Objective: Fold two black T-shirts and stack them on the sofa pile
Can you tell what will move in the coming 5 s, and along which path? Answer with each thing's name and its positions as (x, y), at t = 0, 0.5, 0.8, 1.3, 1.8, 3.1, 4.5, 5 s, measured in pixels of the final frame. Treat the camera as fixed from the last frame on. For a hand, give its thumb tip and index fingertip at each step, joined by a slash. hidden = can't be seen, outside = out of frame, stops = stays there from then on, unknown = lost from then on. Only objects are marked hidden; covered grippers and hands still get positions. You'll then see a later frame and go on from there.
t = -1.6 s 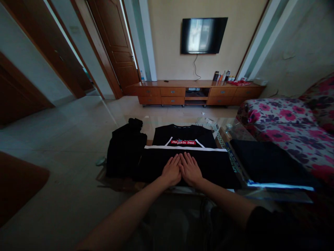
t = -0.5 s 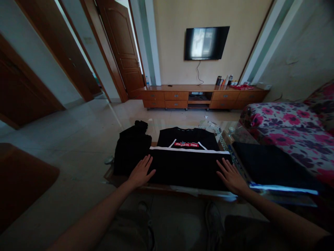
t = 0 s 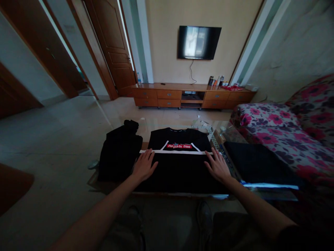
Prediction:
black T-shirt with red "Remain free" print and white trim: (180, 162) (180, 162) (180, 162) (180, 162) (178, 154) (181, 162) (181, 175) (181, 175)
left hand: (156, 163)/(155, 154) (157, 162)/(158, 152) (154, 161)/(151, 151) (154, 149)/(150, 144) (154, 136)/(150, 132) (147, 140)/(148, 139) (151, 190)/(151, 188) (148, 151)/(146, 149)
right hand: (207, 162)/(207, 152) (205, 162)/(206, 152) (208, 163)/(210, 154) (207, 147)/(213, 143) (206, 137)/(208, 135) (211, 141)/(212, 135) (211, 191)/(208, 189) (212, 149)/(214, 144)

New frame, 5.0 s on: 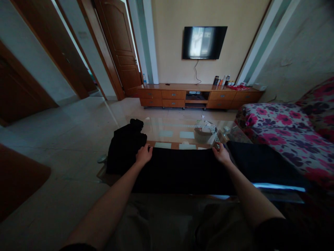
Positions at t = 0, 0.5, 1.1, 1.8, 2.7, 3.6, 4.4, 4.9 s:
left hand: (152, 147)/(150, 146) (151, 147)/(151, 148) (162, 157)/(161, 148) (169, 156)/(170, 148) (170, 158)/(169, 149) (165, 158)/(166, 149) (174, 169)/(176, 158) (159, 157)/(157, 149)
right hand: (214, 148)/(216, 143) (217, 149)/(214, 148) (204, 158)/(205, 149) (192, 157)/(195, 150) (192, 158)/(194, 150) (200, 157)/(202, 147) (189, 167)/(189, 157) (204, 160)/(207, 151)

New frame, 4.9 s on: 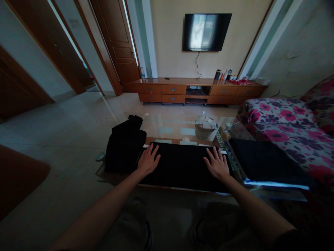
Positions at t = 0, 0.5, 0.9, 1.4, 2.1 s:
black T-shirt with red "Remain free" print and white trim: (183, 166) (183, 166) (183, 166) (182, 168) (195, 170)
left hand: (159, 156)/(157, 147) (152, 153)/(146, 146) (148, 158)/(140, 155) (148, 159)/(145, 157) (171, 154)/(168, 145)
right hand: (206, 158)/(210, 149) (211, 156)/(217, 149) (212, 156)/(217, 149) (211, 156)/(217, 149) (185, 154)/(183, 151)

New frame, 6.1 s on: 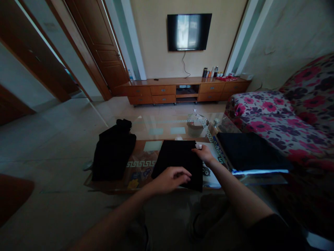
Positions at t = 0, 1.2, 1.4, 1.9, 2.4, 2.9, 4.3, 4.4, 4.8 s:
black T-shirt with red "Remain free" print and white trim: (180, 162) (180, 169) (180, 169) (187, 169) (175, 137) (178, 159) (175, 162) stops
left hand: (187, 177)/(191, 177) (156, 145)/(162, 147) (155, 144)/(164, 146) (161, 151)/(168, 151) (155, 143)/(155, 137) (164, 174)/(165, 174) (166, 159)/(164, 148) (167, 160)/(164, 148) (167, 156)/(162, 145)
right hand: (192, 151)/(195, 149) (197, 148)/(194, 146) (196, 149)/(192, 147) (199, 144)/(196, 146) (197, 140)/(196, 134) (193, 163)/(194, 162) (190, 163)/(193, 165) (191, 162)/(193, 164) (190, 160)/(192, 159)

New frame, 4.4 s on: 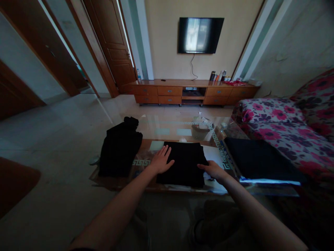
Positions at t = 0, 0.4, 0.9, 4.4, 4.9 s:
black T-shirt with red "Remain free" print and white trim: (182, 164) (182, 162) (183, 161) (266, 160) (266, 160)
left hand: (173, 161)/(170, 149) (173, 158)/(168, 146) (166, 159)/(165, 150) (149, 154)/(146, 150) (137, 152)/(137, 154)
right hand: (198, 165)/(200, 168) (198, 164)/(199, 162) (200, 158)/(200, 154) unknown

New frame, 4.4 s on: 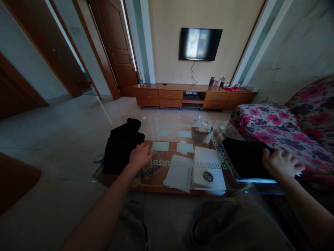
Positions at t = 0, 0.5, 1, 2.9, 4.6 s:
black T-shirt with small white and pink logo: (123, 146) (127, 144) (178, 164) (187, 178) (184, 199)
left hand: (152, 152)/(150, 149) (140, 151)/(140, 153) (183, 168)/(182, 173) (156, 163)/(156, 163) (88, 179)/(93, 173)

